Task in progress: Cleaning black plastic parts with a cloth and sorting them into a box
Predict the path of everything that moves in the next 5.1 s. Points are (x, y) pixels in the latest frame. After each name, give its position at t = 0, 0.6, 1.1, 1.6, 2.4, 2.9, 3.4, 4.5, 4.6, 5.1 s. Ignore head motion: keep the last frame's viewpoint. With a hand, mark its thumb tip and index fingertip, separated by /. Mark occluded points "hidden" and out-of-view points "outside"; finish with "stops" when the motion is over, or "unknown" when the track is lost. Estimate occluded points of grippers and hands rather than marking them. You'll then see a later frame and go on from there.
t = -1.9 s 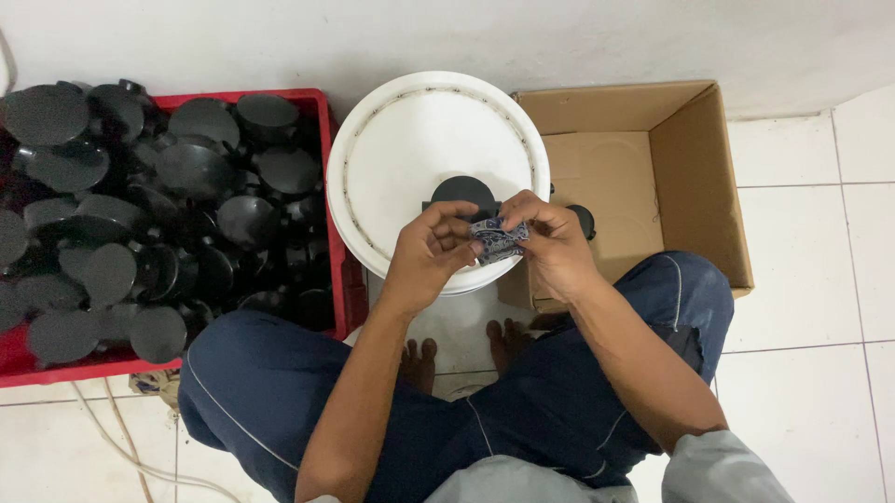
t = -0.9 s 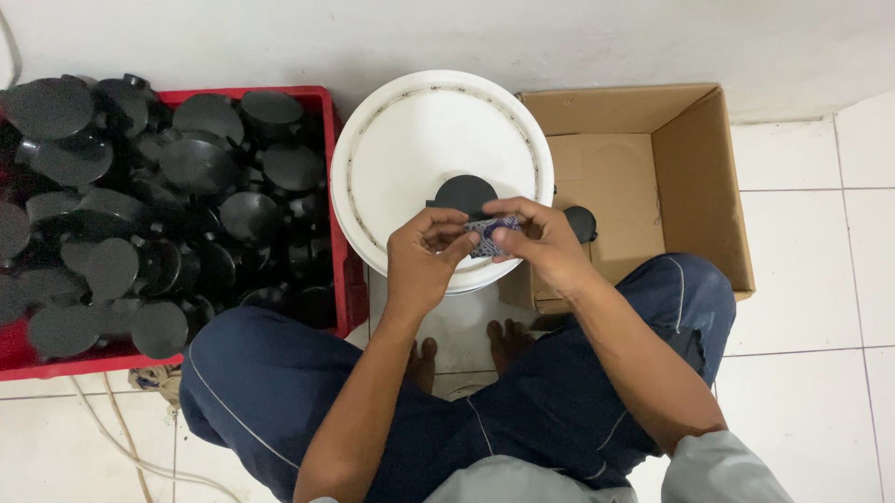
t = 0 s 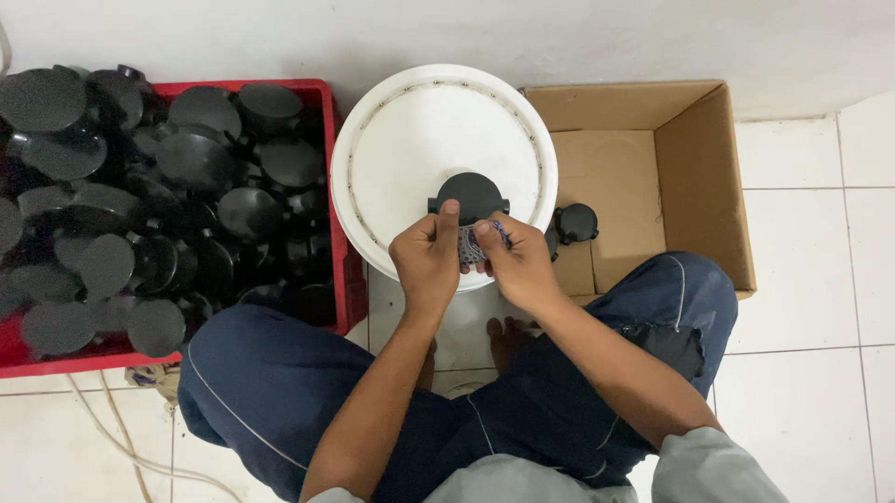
small patterned gray-purple cloth: (475, 243) (475, 198) (469, 186) (470, 190) (480, 181) (486, 183) (487, 187) (452, 196) (448, 192) (473, 171)
left hand: (452, 205)/(462, 246) (492, 261)/(438, 171) (483, 252)/(445, 180) (482, 254)/(443, 179) (481, 252)/(445, 179) (481, 252)/(445, 180) (480, 252)/(438, 177) (466, 252)/(429, 170) (471, 254)/(427, 168) (481, 249)/(446, 178)
right hand: (480, 221)/(477, 253) (483, 214)/(472, 200) (487, 213)/(465, 192) (492, 223)/(469, 198) (499, 214)/(475, 186) (504, 220)/(479, 192) (501, 220)/(479, 196) (466, 221)/(442, 207) (468, 212)/(441, 196) (501, 198)/(472, 179)

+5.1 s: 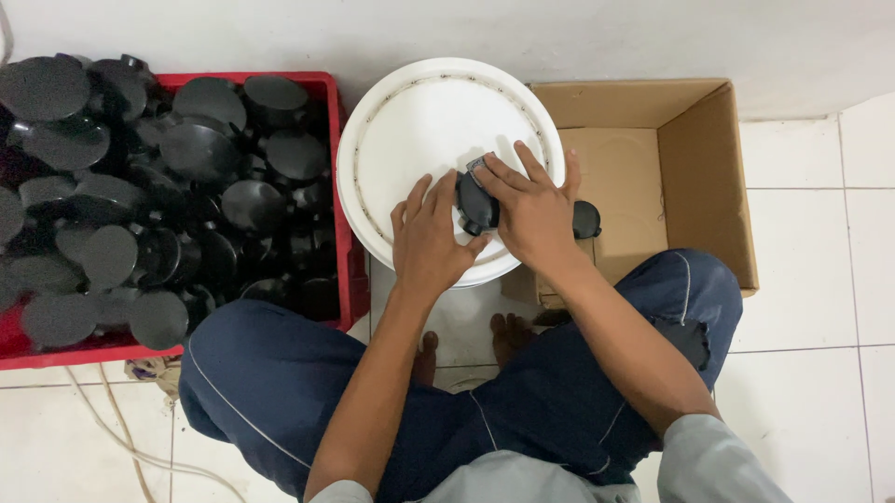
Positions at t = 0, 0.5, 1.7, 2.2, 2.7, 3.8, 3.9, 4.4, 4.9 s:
small patterned gray-purple cloth: (480, 166) (502, 165) (468, 185) (471, 187) (503, 168) (476, 169) (481, 180) (480, 168) (483, 157)
left hand: (487, 245)/(453, 174) (490, 234)/(452, 174) (477, 232)/(447, 177) (474, 230)/(447, 178) (483, 233)/(448, 178) (478, 230)/(447, 178) (475, 228)/(446, 176) (479, 233)/(447, 177) (481, 233)/(441, 177)
right hand: (507, 194)/(478, 175) (528, 198)/(500, 171) (492, 213)/(461, 198) (494, 217)/(459, 202) (526, 204)/(499, 175) (498, 208)/(471, 175) (496, 218)/(471, 193) (500, 207)/(472, 174) (506, 199)/(478, 162)

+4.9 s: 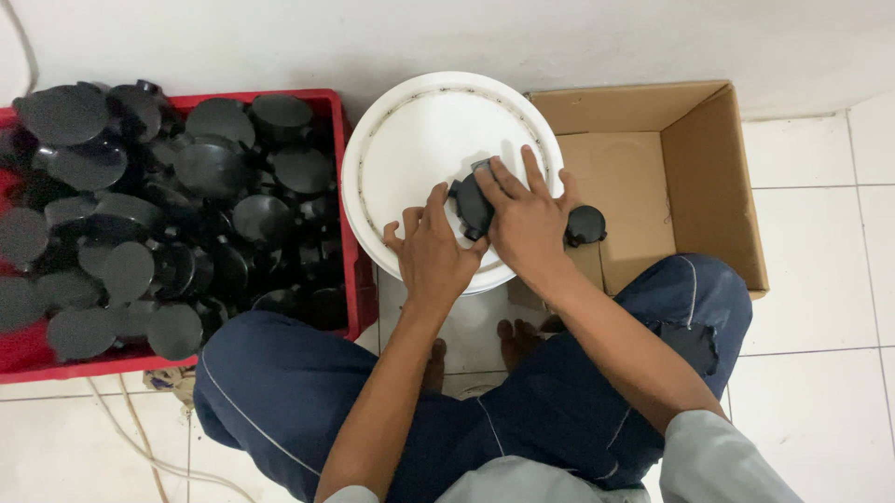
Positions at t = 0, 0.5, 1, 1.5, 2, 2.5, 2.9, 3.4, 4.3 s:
small patterned gray-purple cloth: (482, 168) (479, 180) (479, 208) (472, 211) (484, 203) (498, 192) (481, 174) (494, 174) (472, 209)
left hand: (483, 242)/(442, 189) (482, 242)/(442, 189) (478, 237)/(441, 187) (472, 235)/(434, 184) (481, 240)/(436, 183) (485, 241)/(438, 183) (482, 244)/(441, 186) (483, 241)/(441, 185) (470, 229)/(441, 188)
right hand: (507, 208)/(478, 173) (500, 216)/(470, 187) (504, 243)/(473, 220) (499, 246)/(466, 221) (502, 240)/(474, 216) (513, 237)/(491, 199) (504, 212)/(473, 185) (514, 212)/(488, 184) (490, 248)/(467, 221)

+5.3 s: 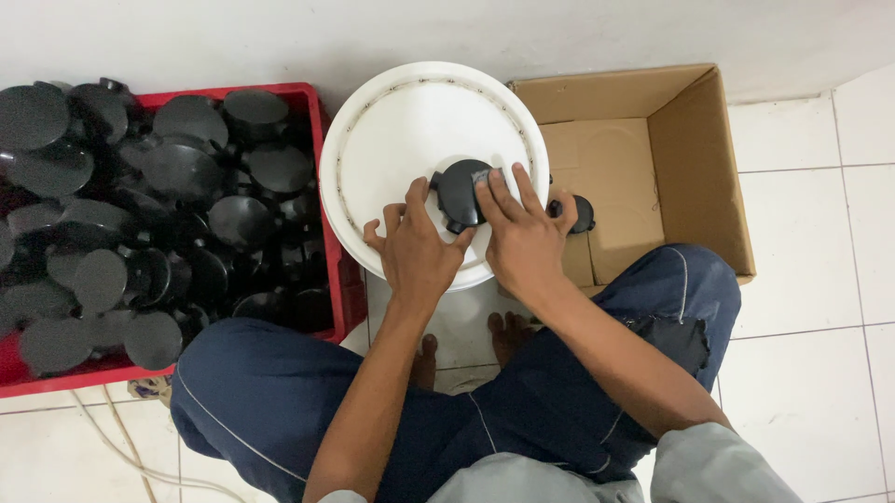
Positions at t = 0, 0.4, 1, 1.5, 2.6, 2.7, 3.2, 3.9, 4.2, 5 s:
small patterned gray-purple cloth: (484, 177) (481, 170) (474, 185) (463, 183) (461, 171) (460, 192) (467, 165) (487, 189) (485, 172) (463, 206)
right hand: (505, 219)/(477, 190) (504, 211)/(476, 179) (494, 227)/(467, 196) (486, 221)/(454, 197) (481, 212)/(453, 183) (481, 230)/(452, 205) (488, 208)/(461, 172) (506, 228)/(477, 197) (507, 216)/(480, 181) (486, 238)/(456, 218)

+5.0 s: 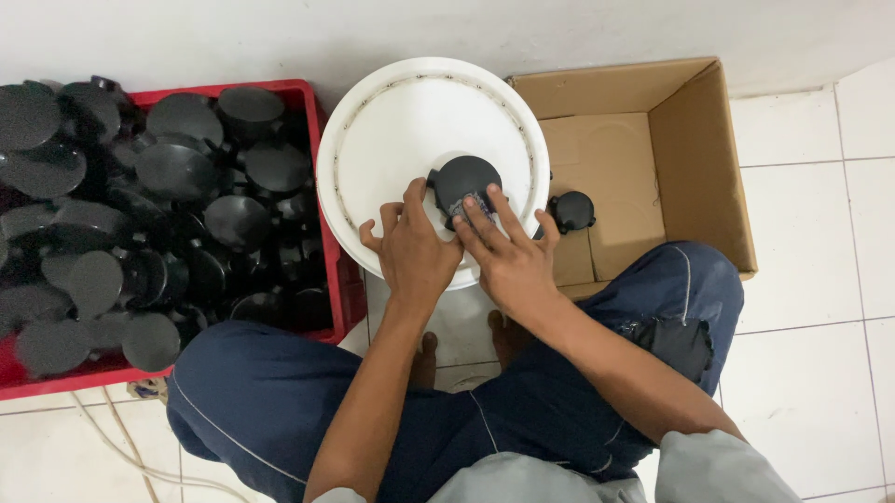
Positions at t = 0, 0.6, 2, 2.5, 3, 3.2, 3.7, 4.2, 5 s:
small patterned gray-purple cloth: (463, 205) (457, 196) (450, 188) (451, 198) (448, 197) (444, 174) (442, 163) (450, 160) (463, 187)
left hand: (458, 221)/(422, 184) (458, 231)/(422, 184) (456, 235)/(424, 175) (453, 230)/(433, 170) (448, 230)/(436, 166) (445, 233)/(429, 165) (442, 220)/(425, 166) (443, 224)/(422, 164) (456, 217)/(424, 163)
right hand: (487, 237)/(456, 217) (484, 222)/(452, 207) (451, 249)/(441, 204) (449, 263)/(444, 211) (446, 258)/(442, 212) (437, 233)/(437, 187) (429, 220)/(436, 174) (437, 213)/(444, 169) (451, 249)/(454, 203)

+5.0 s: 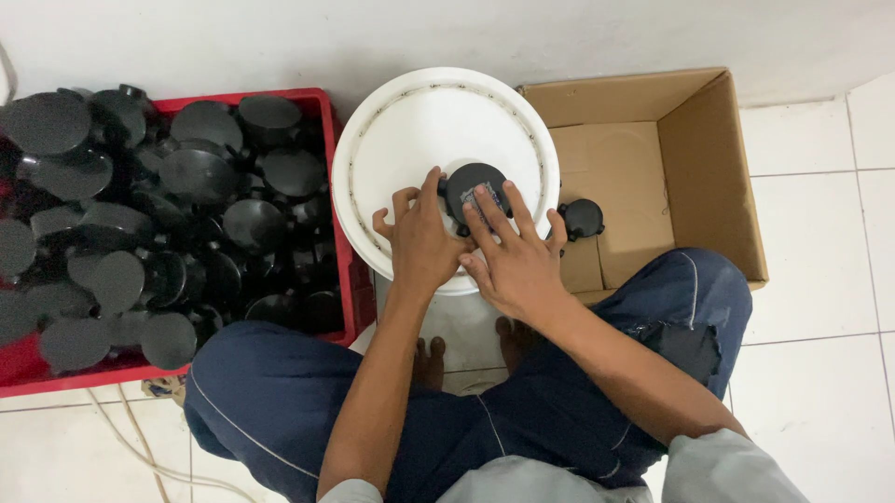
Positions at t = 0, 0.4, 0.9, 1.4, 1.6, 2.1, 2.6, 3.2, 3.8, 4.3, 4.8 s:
small patterned gray-purple cloth: (474, 194) (487, 185) (496, 191) (485, 197) (468, 192) (459, 201) (454, 190) (458, 167) (471, 161) (474, 159) (487, 164)
left hand: (467, 224)/(436, 171) (472, 238)/(434, 172) (475, 238)/(434, 170) (476, 232)/(435, 170) (468, 238)/(434, 174) (467, 238)/(432, 170) (458, 241)/(432, 168) (461, 230)/(431, 171) (462, 231)/(434, 170) (467, 234)/(435, 172) (478, 232)/(435, 168)
right hand: (462, 255)/(465, 210) (473, 241)/(480, 194) (473, 248)/(487, 198) (471, 260)/(475, 209) (464, 250)/(463, 203) (467, 249)/(451, 210) (455, 241)/(448, 204) (453, 214)/(450, 176) (465, 210)/(463, 170) (466, 208)/(466, 167) (477, 216)/(477, 174)

